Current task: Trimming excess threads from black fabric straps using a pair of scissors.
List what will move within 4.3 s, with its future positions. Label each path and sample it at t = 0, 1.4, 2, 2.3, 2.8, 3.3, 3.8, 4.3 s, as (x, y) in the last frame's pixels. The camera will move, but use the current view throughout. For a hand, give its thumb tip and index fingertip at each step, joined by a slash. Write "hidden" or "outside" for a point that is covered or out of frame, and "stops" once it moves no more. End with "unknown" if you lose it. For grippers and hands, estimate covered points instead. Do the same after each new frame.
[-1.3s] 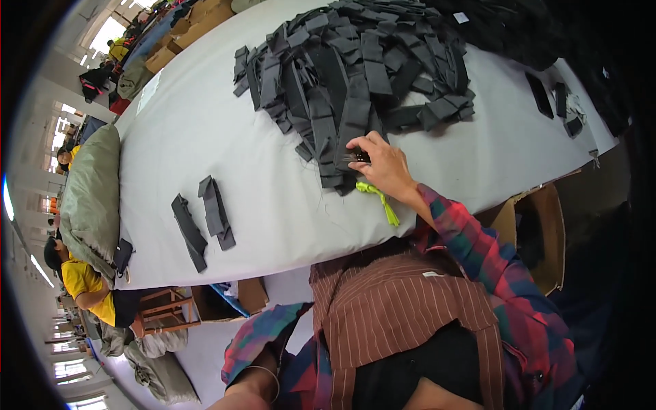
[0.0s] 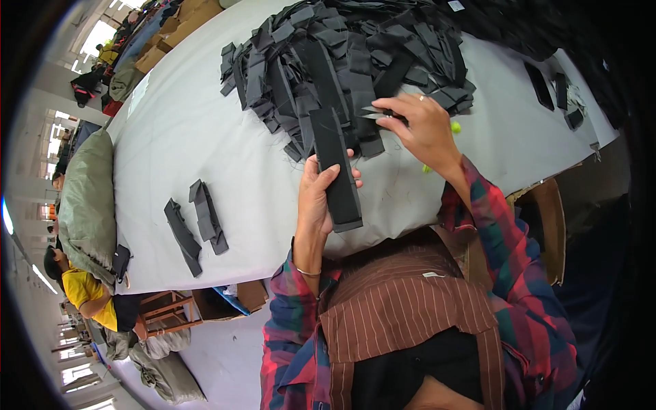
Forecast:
black thread snips with neon green ribbon: (383, 114) (322, 196) (332, 187) (319, 205) (320, 174) (321, 163) (318, 168) (327, 192)
black fabric strap: (335, 169) (304, 228) (309, 235) (319, 234) (322, 240) (318, 232) (315, 233) (313, 238)
left hand: (338, 165)/(332, 152) (273, 216)/(306, 208) (279, 222)/(311, 215) (287, 220)/(327, 216) (295, 227)/(327, 223) (302, 222)/(305, 199) (309, 225)/(309, 206) (315, 242)/(313, 221)
right hand: (382, 121)/(382, 106) (326, 199)/(317, 188) (330, 189)/(331, 181) (320, 210)/(321, 200) (322, 178)/(322, 167) (321, 168)/(319, 158) (334, 171)/(301, 179) (339, 188)/(312, 200)

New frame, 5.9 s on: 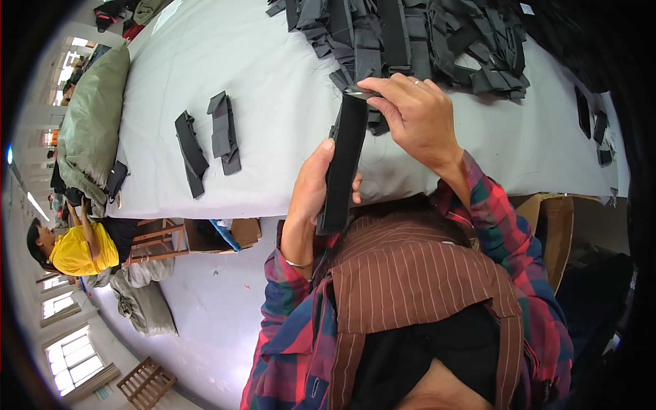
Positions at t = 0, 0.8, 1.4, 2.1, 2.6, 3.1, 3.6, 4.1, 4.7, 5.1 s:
black thread snips with neon green ribbon: (367, 94) (371, 105) (391, 86) (385, 103) (402, 88) (365, 148) (361, 142) (373, 141) (370, 143) (377, 145)
black fabric strap: (343, 164) (342, 170) (339, 167) (348, 165) (365, 148) (335, 134) (348, 131) (329, 128) stops
left hand: (326, 139)/(352, 147) (331, 145)/(349, 159) (328, 146)/(347, 158) (342, 152)/(348, 136) (341, 148)/(372, 151) (348, 167)/(349, 146) (359, 179)/(357, 147) (335, 162)/(340, 149) (338, 168)/(339, 149) (343, 165)/(341, 150)
right hand: (373, 100)/(369, 87) (382, 107)/(357, 98) (394, 91)/(384, 71) (384, 100)/(374, 99) (382, 101)/(378, 103) (363, 153)/(365, 144) (358, 144)/(362, 138) (373, 146)/(371, 131) (372, 147)/(370, 136) (363, 155)/(364, 139)

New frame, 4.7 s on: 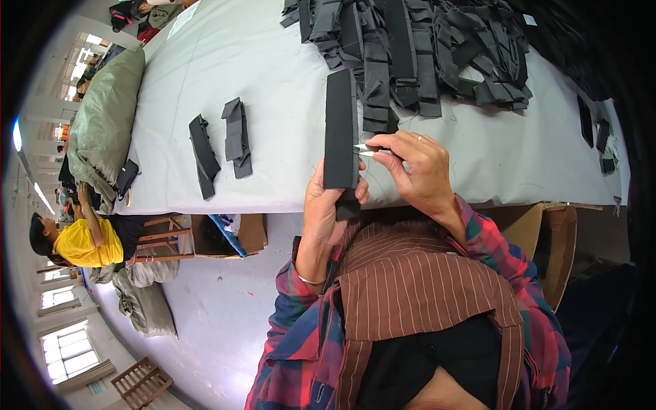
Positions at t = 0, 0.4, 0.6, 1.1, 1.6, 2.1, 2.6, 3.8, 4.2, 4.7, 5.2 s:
black thread snips with neon green ribbon: (377, 151) (383, 153) (375, 164) (369, 157) (359, 171) (394, 121) (388, 118) (407, 100) (392, 132) (384, 162) (385, 168)
black fabric strap: (341, 137) (339, 140) (352, 140) (336, 128) (339, 132) (361, 152) (356, 150) (364, 165) (343, 168) (354, 172) (356, 174)
left hand: (347, 174)/(347, 156) (351, 171)/(349, 157) (357, 170)/(361, 157) (347, 169)/(349, 156) (349, 168)/(351, 164) (362, 182)/(366, 163) (352, 174)/(350, 159) (354, 191)/(359, 176) (336, 170)/(334, 156) (347, 173)/(346, 160) (349, 175)/(350, 161)
right hand: (379, 155)/(377, 144) (370, 162)/(371, 147) (364, 172)/(364, 157) (364, 173)/(360, 155) (357, 176)/(357, 165) (372, 130)/(378, 133) (369, 125)/(376, 134) (386, 115)/(394, 129) (386, 135)/(384, 118) (384, 170)/(381, 155) (384, 176)/(388, 163)

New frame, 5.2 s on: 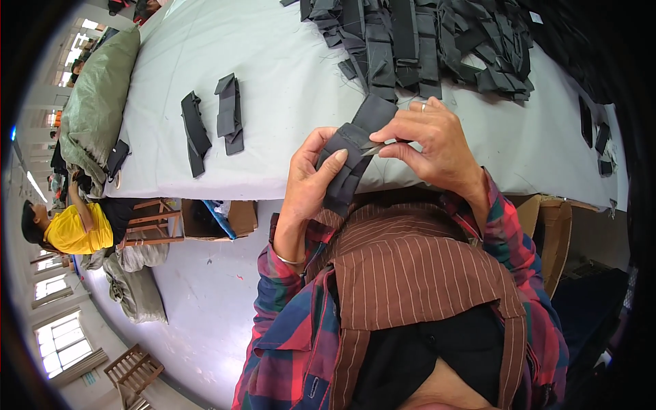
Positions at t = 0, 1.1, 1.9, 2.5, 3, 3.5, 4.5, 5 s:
black thread snips with neon green ribbon: (383, 146) (408, 122) (389, 146) (412, 118) (385, 131) (376, 130) (389, 124) (391, 128)
black fabric strap: (353, 151) (346, 130) (361, 132) (340, 121) (339, 105) (331, 93) (317, 102) (334, 106)
left hand: (345, 151)/(346, 137) (337, 144)/(335, 140) (350, 147)/(358, 137) (341, 134)/(337, 123) (337, 113)/(336, 104) (339, 105)/(334, 95) (321, 111)/(316, 100) (328, 116)/(325, 104)
right hand: (382, 154)/(386, 140) (392, 130)/(389, 116) (368, 152)/(371, 149) (402, 122)/(397, 107) (384, 136)/(383, 124) (373, 133)/(378, 124) (383, 127)/(383, 121) (384, 134)/(386, 124)

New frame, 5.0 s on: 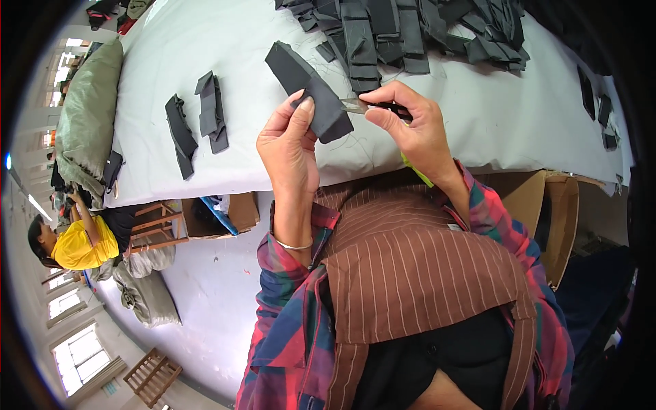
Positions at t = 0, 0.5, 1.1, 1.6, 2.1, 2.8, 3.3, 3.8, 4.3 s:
black thread snips with neon green ribbon: (373, 107) (379, 110) (373, 126) (349, 104) (365, 106) (355, 109) (350, 144) (359, 96) (360, 131)
black fabric strap: (310, 90) (313, 92) (329, 97) (339, 176) (333, 181) (341, 174) (346, 174) (332, 159) (334, 160)
left hand: (303, 102)/(301, 90) (311, 106)/(309, 93) (325, 112)/(323, 97) (311, 124)/(333, 105) (304, 127)/(327, 123) (319, 123)/(344, 119) (306, 119)/(329, 107) (312, 120)/(321, 118) (299, 116)/(316, 113)
right hand: (366, 114)/(367, 103) (372, 117)/(374, 105) (365, 133)/(352, 113) (337, 114)/(340, 111) (367, 115)/(357, 96) (364, 112)/(355, 102) (353, 150)/(344, 128) (347, 111)/(346, 89) (358, 138)/(357, 126)

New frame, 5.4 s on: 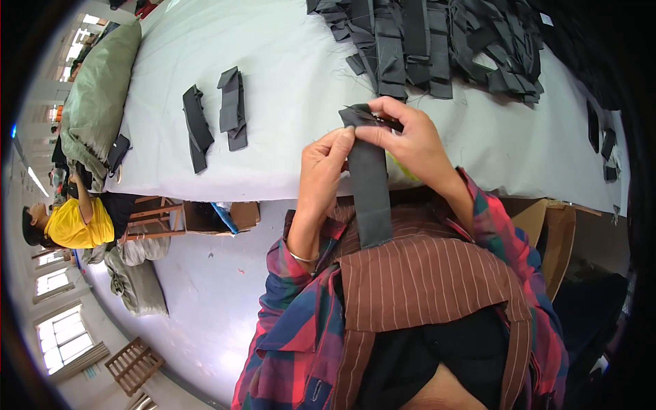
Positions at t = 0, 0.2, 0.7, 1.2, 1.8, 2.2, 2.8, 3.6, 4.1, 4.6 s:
black thread snips with neon green ribbon: (381, 120) (388, 115) (390, 117) (374, 155) (375, 149) (402, 128) (399, 126) (404, 157) (369, 155) (376, 151)
black fabric strap: (369, 174) (372, 172) (366, 171) (373, 184) (374, 184) (385, 184) (366, 142) (351, 113) (341, 107) (351, 112)
left hand: (350, 130)/(358, 146) (363, 141)/(358, 148) (340, 146)/(347, 159) (334, 145)/(347, 156) (341, 148)/(345, 155) (384, 177)/(370, 157) (346, 143)/(356, 135) (369, 152)/(372, 139) (369, 156)/(355, 128) (370, 161)/(336, 122)
right hand: (361, 131)/(366, 120) (372, 120)/(378, 120) (381, 123)/(386, 110) (377, 162)/(376, 148) (379, 154)/(382, 146) (392, 138)/(394, 120) (392, 129)/(377, 119) (380, 164)/(384, 154) (374, 163)/(369, 147) (377, 155)/(379, 144)

